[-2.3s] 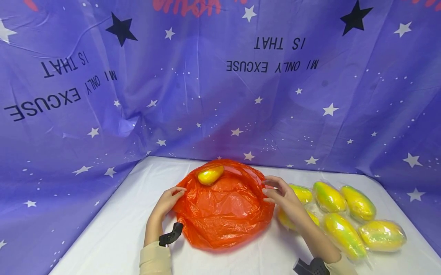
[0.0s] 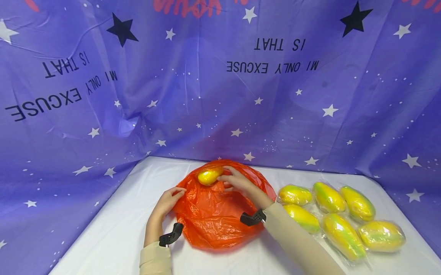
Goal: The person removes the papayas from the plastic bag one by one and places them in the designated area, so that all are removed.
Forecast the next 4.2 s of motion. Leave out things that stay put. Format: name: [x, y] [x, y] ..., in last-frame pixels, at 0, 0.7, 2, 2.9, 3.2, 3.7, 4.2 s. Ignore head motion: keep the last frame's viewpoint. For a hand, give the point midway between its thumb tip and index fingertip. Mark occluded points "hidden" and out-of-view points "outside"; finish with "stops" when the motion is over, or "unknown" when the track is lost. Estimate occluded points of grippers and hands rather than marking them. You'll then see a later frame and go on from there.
yellow-green papaya in clear wrap: [210, 176] [211, 176] [208, 177] [206, 181] [206, 183] [210, 189] [205, 194]
right hand: [218, 173] [215, 170] [207, 174] [206, 181] [206, 183] [208, 188] [214, 189]

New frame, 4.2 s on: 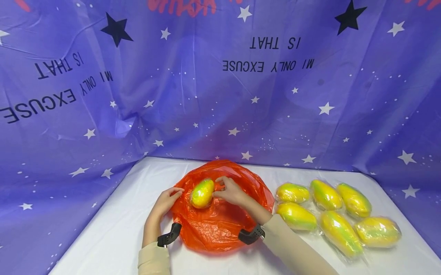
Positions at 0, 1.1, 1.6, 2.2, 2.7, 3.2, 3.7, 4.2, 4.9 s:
yellow-green papaya in clear wrap: [203, 193] [202, 195] [203, 195] [209, 190] [215, 191] [225, 195] [235, 199] [253, 206] [278, 222]
right hand: [212, 189] [202, 186] [201, 188] [210, 183] [216, 183] [227, 188] [237, 191] [257, 198] [283, 214]

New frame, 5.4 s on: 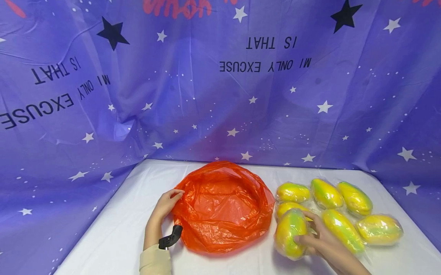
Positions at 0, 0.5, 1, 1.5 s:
yellow-green papaya in clear wrap: [291, 234] [301, 245] [313, 245] [314, 246]
right hand: [298, 226] [308, 236] [321, 239] [321, 237]

